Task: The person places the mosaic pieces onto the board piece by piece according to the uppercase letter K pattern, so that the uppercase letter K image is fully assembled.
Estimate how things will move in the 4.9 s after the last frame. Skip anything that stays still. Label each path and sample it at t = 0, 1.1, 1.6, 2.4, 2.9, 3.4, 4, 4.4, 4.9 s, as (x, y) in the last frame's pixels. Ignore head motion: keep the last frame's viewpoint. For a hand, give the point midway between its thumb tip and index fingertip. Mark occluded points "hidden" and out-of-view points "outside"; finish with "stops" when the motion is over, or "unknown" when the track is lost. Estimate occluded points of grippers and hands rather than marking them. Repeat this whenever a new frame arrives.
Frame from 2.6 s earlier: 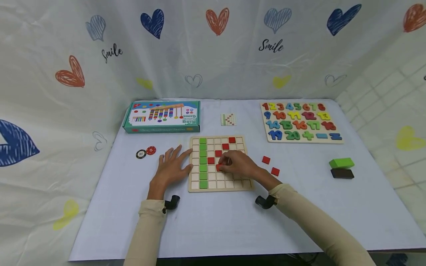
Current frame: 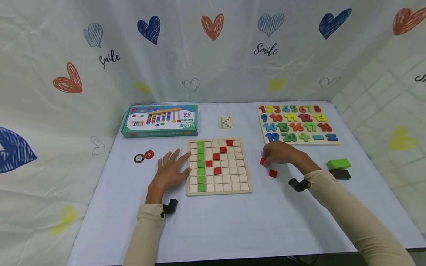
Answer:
red square mosaic tile: (263, 161) (250, 158) (226, 178) stops
right hand: (269, 163) (256, 157) (231, 178) (231, 178) (242, 167) (272, 168) (278, 173) stops

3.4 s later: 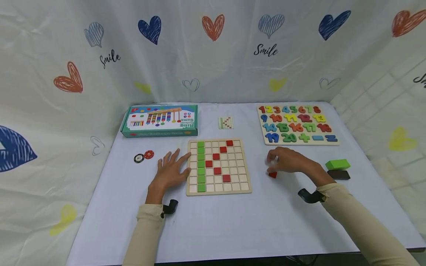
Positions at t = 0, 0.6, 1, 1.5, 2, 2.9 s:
red square mosaic tile: (272, 174) (274, 174) (274, 174) (274, 175) (274, 174) (234, 183)
right hand: (272, 168) (278, 173) (278, 173) (278, 173) (278, 173) (240, 184)

